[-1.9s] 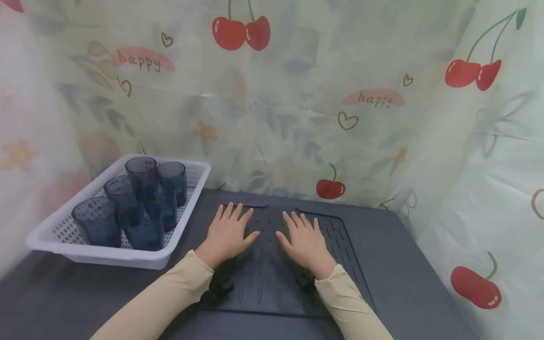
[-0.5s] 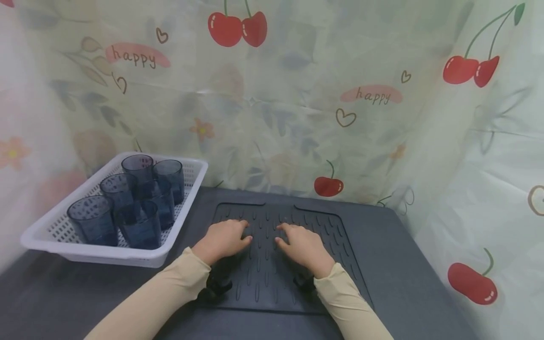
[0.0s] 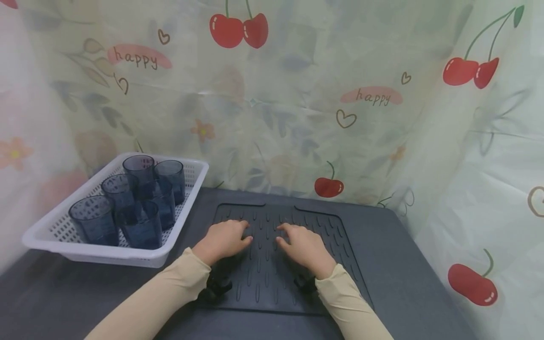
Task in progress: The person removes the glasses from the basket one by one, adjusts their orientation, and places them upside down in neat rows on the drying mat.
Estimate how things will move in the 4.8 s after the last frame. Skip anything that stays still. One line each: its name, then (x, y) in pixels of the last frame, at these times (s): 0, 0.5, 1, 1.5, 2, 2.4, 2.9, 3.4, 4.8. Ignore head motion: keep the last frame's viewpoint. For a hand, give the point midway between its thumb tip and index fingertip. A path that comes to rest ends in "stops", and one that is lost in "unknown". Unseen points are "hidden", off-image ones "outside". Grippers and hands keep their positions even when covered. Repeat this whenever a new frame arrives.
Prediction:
left hand: (252, 230) (253, 230) (252, 231) (251, 230) (251, 230) (251, 229) (250, 229) (249, 228) (208, 185)

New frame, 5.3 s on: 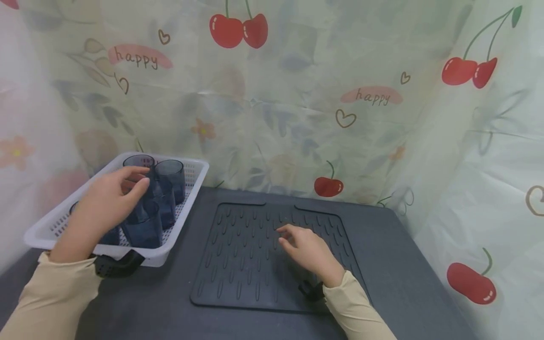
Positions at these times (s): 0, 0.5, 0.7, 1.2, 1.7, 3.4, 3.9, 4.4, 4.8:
translucent dark blue glass: (105, 234) (105, 234) (105, 234) (105, 234) (99, 220) hidden hidden (84, 192) (104, 180)
left hand: (156, 174) (106, 177) (101, 183) (100, 193) (104, 201) unknown

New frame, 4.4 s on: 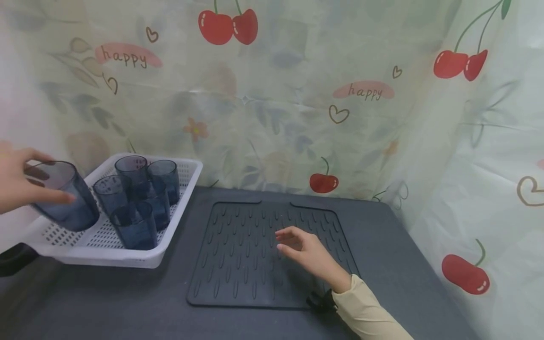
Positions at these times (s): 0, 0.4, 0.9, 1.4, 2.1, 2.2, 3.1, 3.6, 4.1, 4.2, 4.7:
translucent dark blue glass: (65, 196) (81, 183) (115, 177) (144, 182) (167, 192) (170, 193) (199, 204) (212, 207) (222, 210) (224, 212) (232, 216)
left hand: (67, 177) (78, 162) (110, 155) (140, 165) (161, 177) (164, 178) (190, 188) (203, 193) (213, 199) (214, 200) (221, 205)
right hand: (276, 238) (276, 237) (278, 232) (279, 227) (278, 226) (277, 226) (275, 225) (273, 223) (269, 221) stops

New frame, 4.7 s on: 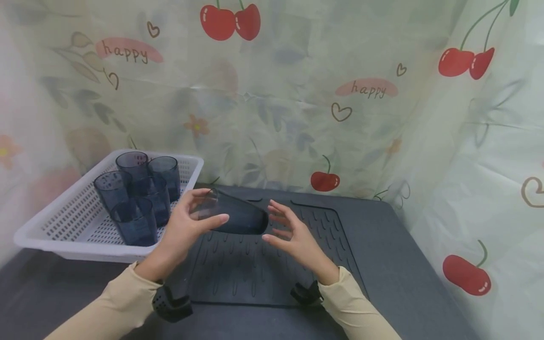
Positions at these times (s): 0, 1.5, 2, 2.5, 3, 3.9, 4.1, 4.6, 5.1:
translucent dark blue glass: (232, 213) (244, 220) (245, 220) (246, 221) (247, 222) (250, 223) (250, 223) (253, 225) (258, 227)
left hand: (221, 202) (234, 209) (235, 209) (235, 210) (235, 210) (238, 212) (238, 212) (238, 215) (241, 221)

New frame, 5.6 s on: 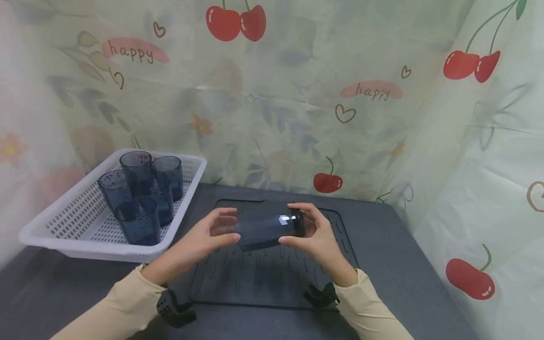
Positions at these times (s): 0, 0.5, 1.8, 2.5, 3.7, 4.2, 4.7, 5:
translucent dark blue glass: (269, 230) (273, 232) (298, 211) (314, 202) (326, 207) stops
left hand: (240, 221) (233, 254) (231, 265) (231, 265) unknown
right hand: (284, 221) (286, 217) (304, 194) (319, 185) (328, 189) stops

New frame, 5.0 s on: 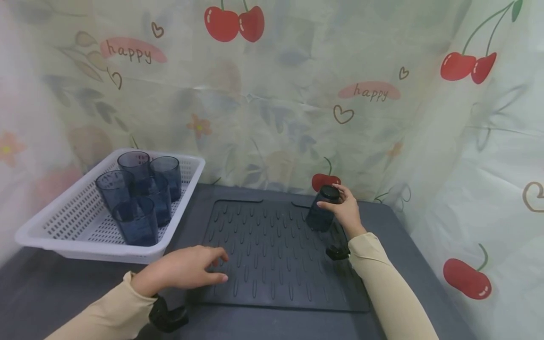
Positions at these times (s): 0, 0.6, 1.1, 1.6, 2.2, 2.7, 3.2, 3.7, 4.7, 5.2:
left hand: (230, 268) (230, 268) (230, 265) (231, 243) (212, 208) (190, 183) (162, 161) (142, 167) (136, 199) (140, 203)

